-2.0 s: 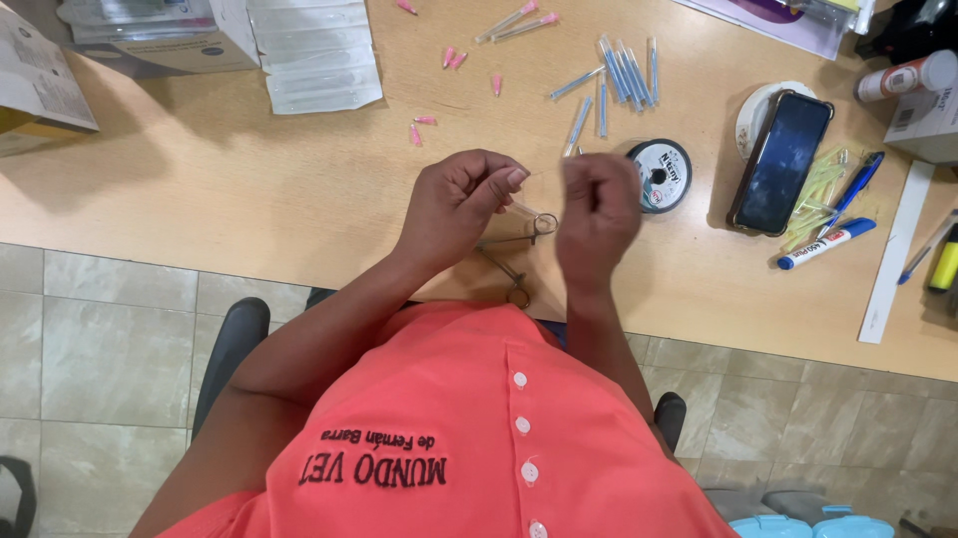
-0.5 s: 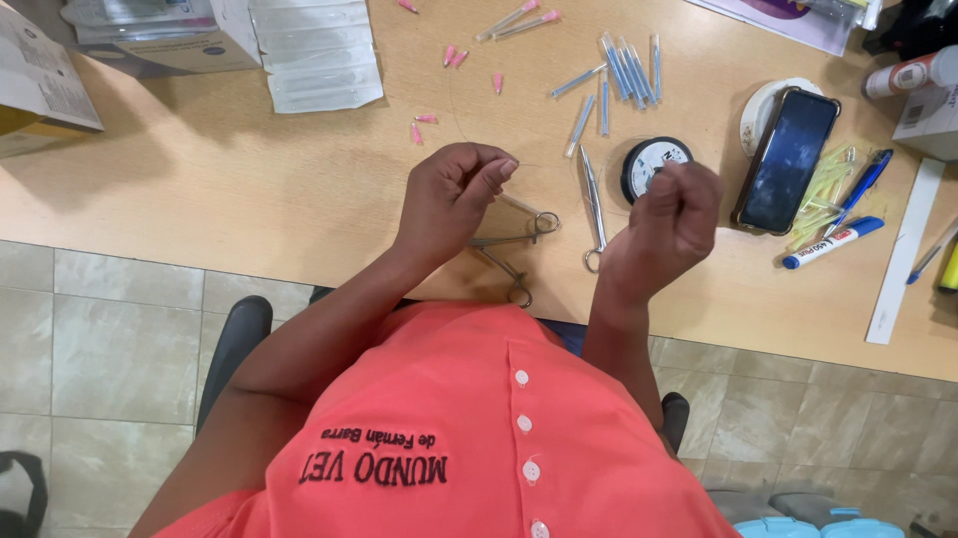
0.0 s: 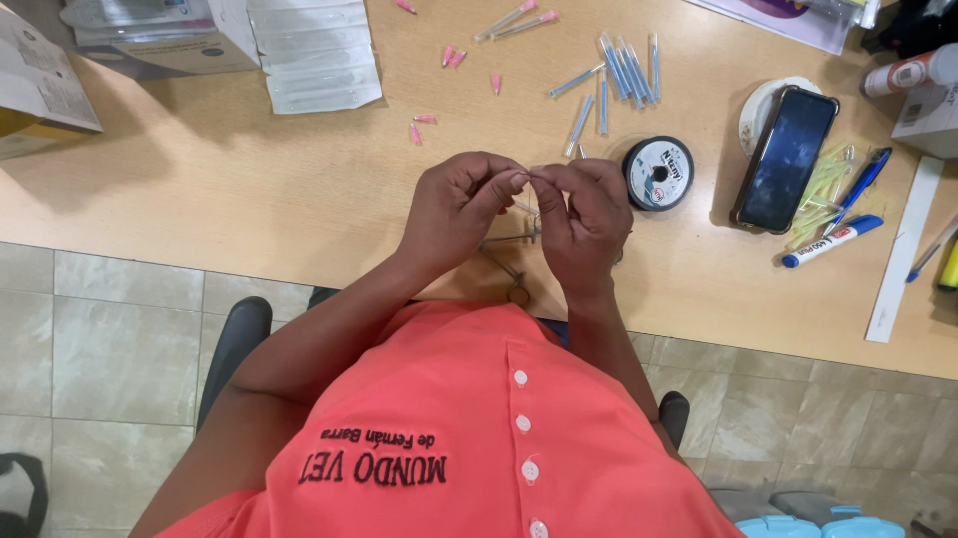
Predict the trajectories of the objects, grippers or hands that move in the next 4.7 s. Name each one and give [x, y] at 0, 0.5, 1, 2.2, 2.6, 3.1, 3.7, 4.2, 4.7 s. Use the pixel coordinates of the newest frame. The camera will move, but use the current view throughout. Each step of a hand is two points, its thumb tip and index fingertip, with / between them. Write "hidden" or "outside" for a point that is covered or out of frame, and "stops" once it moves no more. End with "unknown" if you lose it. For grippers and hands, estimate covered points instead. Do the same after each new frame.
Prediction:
thin metal needle: [530, 175] [640, 163] [600, 161] [518, 179] [502, 161] [524, 185] [531, 192] stops
length of clear nylon thread: hidden [588, 151] hidden hidden hidden [492, 80] [495, 72] stops
pink needle hub: hidden hidden [371, 75] [412, 68] stops
left hand: [520, 172]/[523, 178] [477, 139]/[484, 145] [362, 78]/[371, 68] [489, 193]/[495, 194] [493, 179]/[497, 172] [525, 200]/[523, 191] [524, 220]/[530, 205] stops
right hand: [538, 172]/[538, 168] [659, 166]/[652, 176] [590, 173]/[597, 172] [534, 170]/[533, 159] [567, 170]/[553, 180] [539, 174]/[528, 150] [540, 175]/[541, 179] [546, 165]/[543, 168] [550, 172]/[548, 175]

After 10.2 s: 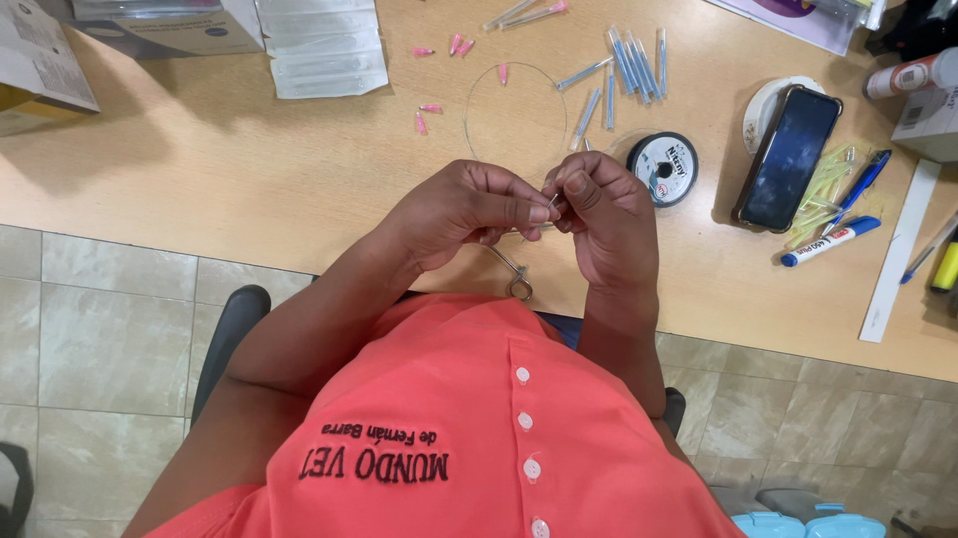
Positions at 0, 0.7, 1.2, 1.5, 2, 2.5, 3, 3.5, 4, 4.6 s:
right hand: [569, 172]/[562, 179] [570, 188]/[562, 190] [569, 184]/[563, 187] [577, 180]/[569, 175] [570, 183]/[565, 186] [572, 183]/[565, 188] [572, 191]/[565, 176] [572, 182]/[562, 191] [568, 194]/[562, 185] [567, 195]/[560, 202]

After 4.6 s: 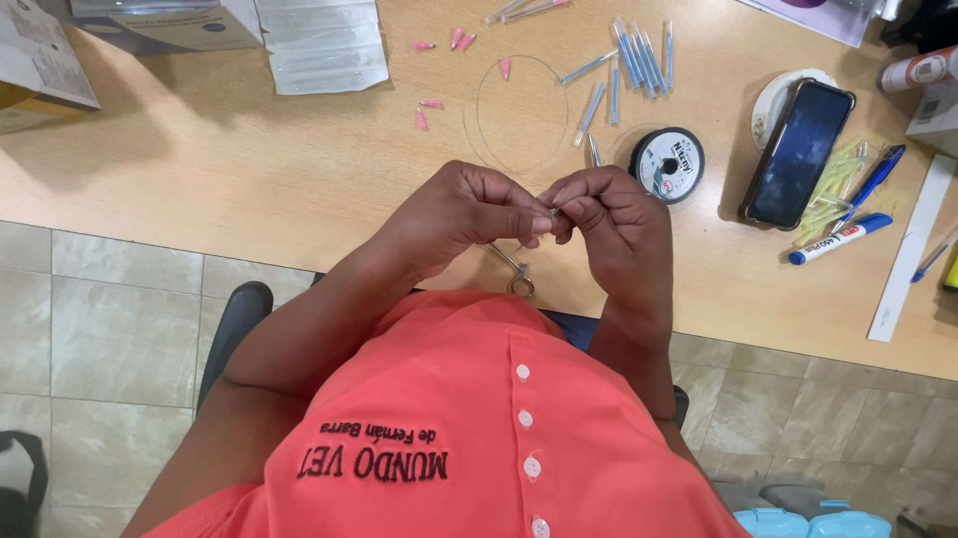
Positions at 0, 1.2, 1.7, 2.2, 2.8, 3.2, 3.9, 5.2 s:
thin metal needle: [554, 211] [558, 207] [557, 209] [559, 210] [559, 210] [559, 211] [538, 173] [509, 119]
length of clear nylon thread: [522, 55] [523, 56] [522, 55] [522, 55] [523, 56] [522, 56] [518, 53] [502, 45]
left hand: [557, 230]/[563, 218] [549, 225]/[552, 213] [551, 226]/[557, 214] [551, 230]/[556, 218] [551, 227]/[554, 215] [552, 225]/[557, 213] [537, 155]/[540, 147] [507, 123]/[511, 118]
right hand: [570, 194]/[563, 201] [570, 199]/[565, 189] [583, 189]/[578, 174] [579, 193]/[575, 194] [574, 196]/[572, 184] [573, 194]/[569, 182] [536, 198]/[537, 200] [594, 187]/[608, 170]

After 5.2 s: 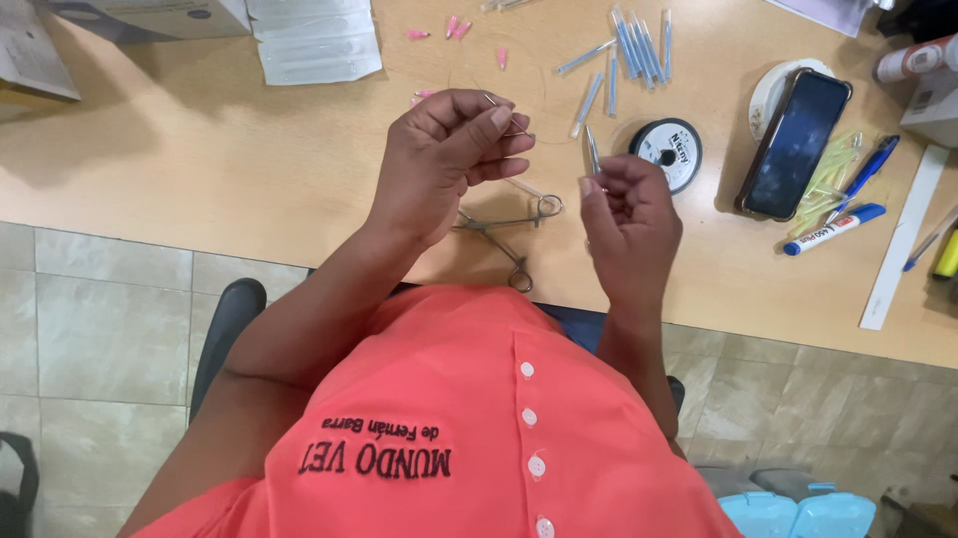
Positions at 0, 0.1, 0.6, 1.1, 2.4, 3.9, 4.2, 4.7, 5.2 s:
thin metal needle: [504, 114] [520, 119] [534, 130] [542, 142] [555, 194] [556, 203] [557, 202] [523, 163] [471, 139]
length of clear nylon thread: [497, 37] [496, 37] [502, 33] [503, 39] [516, 42] [511, 50] [512, 49] [512, 49] [501, 48]
steel scissors: [593, 152] [593, 152] [606, 201] [601, 237] [611, 201] stops
left hand: [503, 117]/[506, 112] [508, 115]/[510, 111] [533, 120]/[532, 119] [542, 124]/[541, 122] [557, 178]/[563, 177] [555, 223]/[557, 216] [555, 224]/[557, 217] [520, 171]/[522, 169] [474, 142]/[480, 140]
right hand: [590, 182]/[604, 165] [614, 212]/[619, 198] [606, 249]/[609, 230] [550, 262]/[577, 254] [593, 249]/[611, 250] [581, 168]/[577, 172] [584, 167]/[578, 170] [525, 245]/[544, 196] [526, 258]/[523, 233]

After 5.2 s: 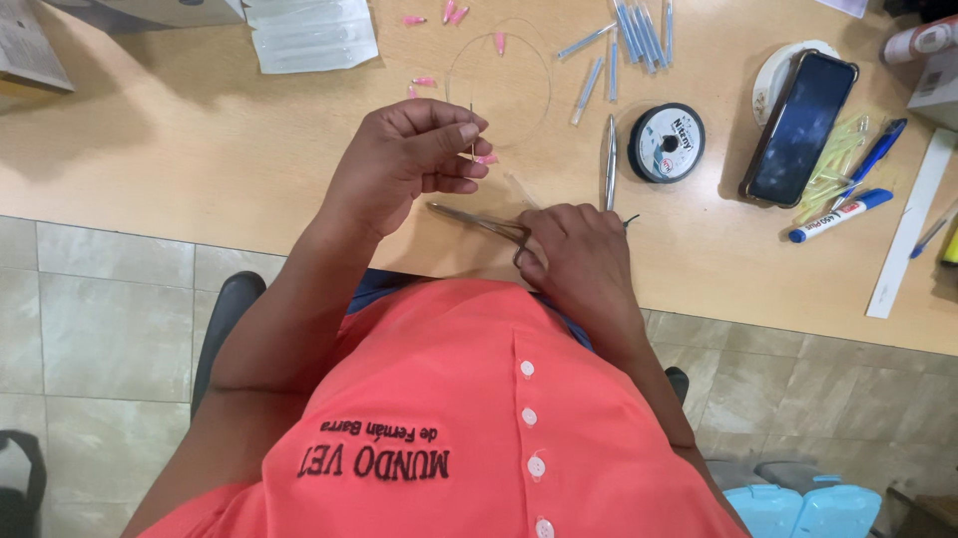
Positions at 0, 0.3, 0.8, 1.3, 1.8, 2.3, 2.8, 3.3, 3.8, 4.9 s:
thin metal needle: [472, 127] [463, 115] [526, 118] [556, 159] [554, 156] [550, 154] [547, 150] [515, 90] [471, 48] [509, 41]
length of clear nylon thread: [500, 33] [497, 32] [492, 24] [494, 27] [496, 25] [493, 26] [496, 25] [492, 58] hidden [514, 128]
curved steel forceps: [486, 223] [496, 207] [559, 176] [564, 179] [562, 182] [554, 180] [560, 179] [547, 206] [630, 204] [642, 177]
left hand: [474, 130]/[481, 129] [464, 123]/[470, 119] [524, 134]/[528, 120] [543, 171]/[552, 156] [542, 177]/[552, 155] [531, 170]/[544, 151] [532, 152]/[545, 142] [511, 105]/[514, 97] [461, 63]/[469, 58] [513, 56]/[510, 56]
right hand: [529, 249]/[525, 224] [551, 227]/[539, 211] [582, 270]/[504, 236] [639, 268]/[520, 259] [626, 265]/[529, 270] [586, 254]/[542, 280] [622, 244]/[517, 266] [603, 287]/[501, 278] [580, 254]/[632, 247] [600, 237]/[651, 217]

